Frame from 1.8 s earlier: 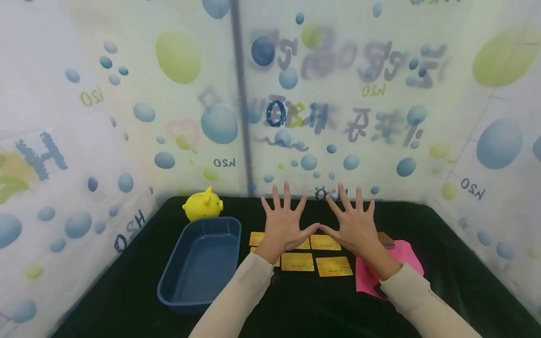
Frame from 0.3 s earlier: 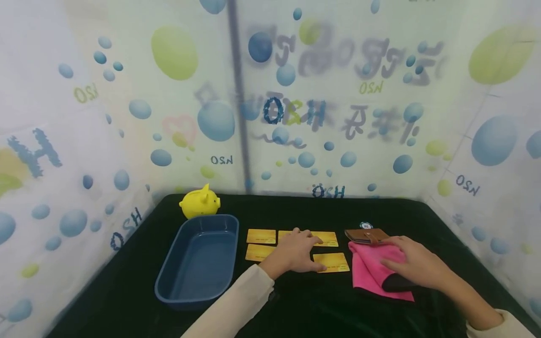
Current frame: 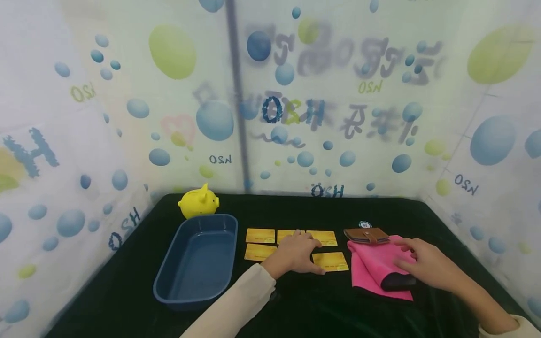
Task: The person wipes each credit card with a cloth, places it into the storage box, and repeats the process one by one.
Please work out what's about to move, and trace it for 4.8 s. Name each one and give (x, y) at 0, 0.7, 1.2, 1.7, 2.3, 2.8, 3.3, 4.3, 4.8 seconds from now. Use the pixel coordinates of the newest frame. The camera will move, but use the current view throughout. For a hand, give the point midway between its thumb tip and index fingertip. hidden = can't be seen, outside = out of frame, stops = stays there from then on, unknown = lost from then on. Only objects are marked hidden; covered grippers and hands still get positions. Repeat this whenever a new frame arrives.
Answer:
yellow credit card: (330, 262) (330, 262) (331, 263) (329, 260) (329, 257) (330, 256) (328, 255) (338, 244) (337, 242)
left hand: (320, 260) (317, 265) (315, 268) (317, 261) (316, 256) (320, 256) (320, 254) (332, 240) (331, 236)
right hand: (388, 254) (407, 264) (405, 259) (401, 255) (397, 248) (395, 253) (401, 248) (405, 243) (399, 240)

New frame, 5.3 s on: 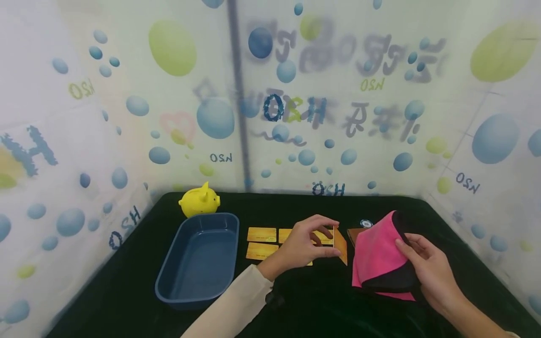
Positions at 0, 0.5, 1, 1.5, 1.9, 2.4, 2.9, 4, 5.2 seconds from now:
yellow credit card: (340, 245) (339, 235) (342, 235) (349, 238) (349, 241) (346, 237) (345, 236) (352, 245) (353, 251)
pink and black cloth: (385, 256) (378, 255) (376, 258) (373, 263) (374, 268) (372, 271) (369, 272) (374, 277) (377, 278)
left hand: (335, 239) (334, 230) (338, 230) (345, 234) (347, 237) (345, 236) (343, 238) (352, 249) (351, 255)
right hand: (392, 238) (387, 238) (384, 243) (381, 240) (374, 238) (369, 241) (361, 243) stops

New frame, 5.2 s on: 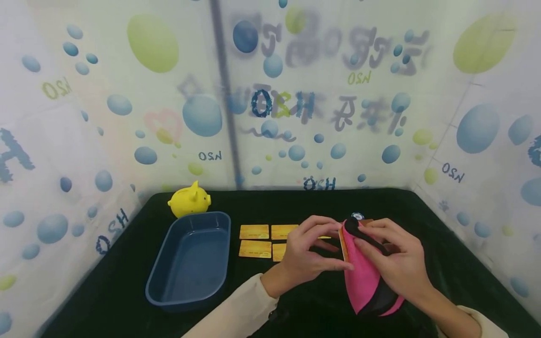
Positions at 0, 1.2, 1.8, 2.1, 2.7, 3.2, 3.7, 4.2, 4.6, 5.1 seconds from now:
yellow credit card: (344, 245) (345, 244) (345, 243) (346, 242) (347, 237) (344, 234) (341, 229) (341, 227) stops
pink and black cloth: (368, 270) (372, 265) stops
left hand: (342, 249) (342, 252) (340, 252) (339, 251) (334, 245) (330, 241) (325, 233) stops
right hand: (353, 237) (357, 232) (359, 229) (361, 227) (365, 225) stops

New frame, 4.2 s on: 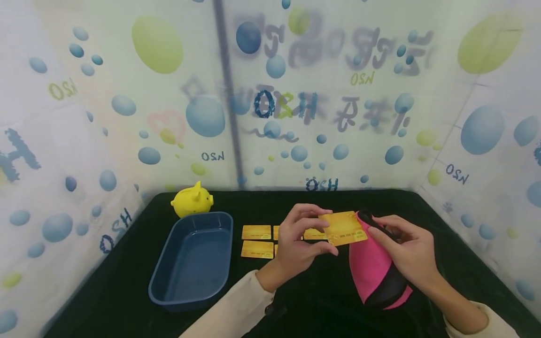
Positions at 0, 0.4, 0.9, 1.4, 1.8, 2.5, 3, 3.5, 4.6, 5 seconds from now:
yellow credit card: (343, 228) (343, 226) (342, 225) (343, 226) (347, 223) (340, 217) (340, 219) (338, 216) (334, 228) (333, 227)
pink and black cloth: (378, 263) (378, 263) (377, 263) (377, 264) (377, 265) (377, 265) (376, 264) (375, 264) (370, 263) (365, 262)
left hand: (328, 237) (327, 239) (326, 235) (326, 235) (326, 230) (325, 224) (329, 230) stops
right hand: (368, 227) (369, 226) (367, 225) (368, 226) (369, 226) (368, 225) (368, 225) (367, 224) (361, 233) (355, 239)

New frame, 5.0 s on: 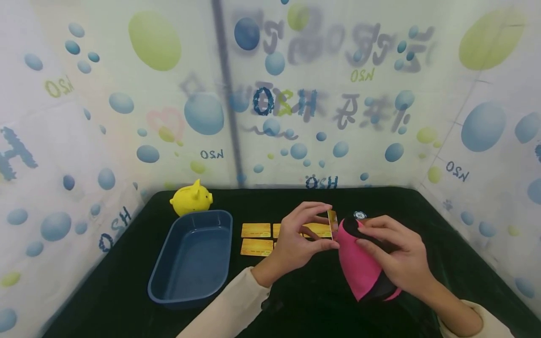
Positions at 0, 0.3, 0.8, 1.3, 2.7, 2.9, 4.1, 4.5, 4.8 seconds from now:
yellow credit card: (333, 225) (333, 226) (335, 226) (336, 227) (337, 231) (337, 233) (337, 241) stops
left hand: (328, 227) (329, 227) (330, 229) (331, 231) (335, 238) (335, 240) (336, 249) (336, 253) (336, 254)
right hand: (355, 237) (353, 241) (350, 246) (347, 245) (344, 235) (345, 235) (343, 232) stops

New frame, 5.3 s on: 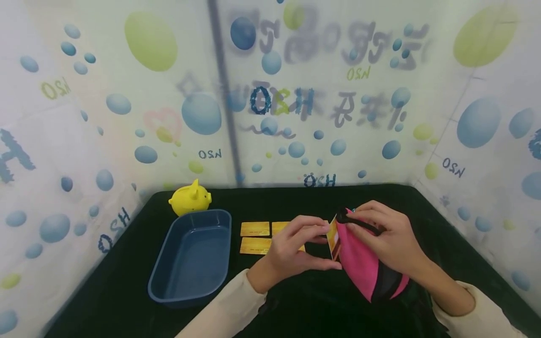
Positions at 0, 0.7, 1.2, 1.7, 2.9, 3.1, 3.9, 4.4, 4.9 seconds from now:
yellow credit card: (333, 238) (329, 240) (322, 240) (306, 233) (250, 215) (241, 216) (220, 218) (212, 220) (214, 225)
pink and black cloth: (368, 259) (366, 257) (364, 254) (362, 254) (359, 261) (358, 261) (355, 261) stops
left hand: (331, 250) (324, 254) (314, 254) (293, 243) (233, 220) (225, 222) (204, 223) (194, 223) (191, 220)
right hand: (344, 224) (343, 223) (342, 223) (341, 224) (337, 229) (336, 230) (332, 231) stops

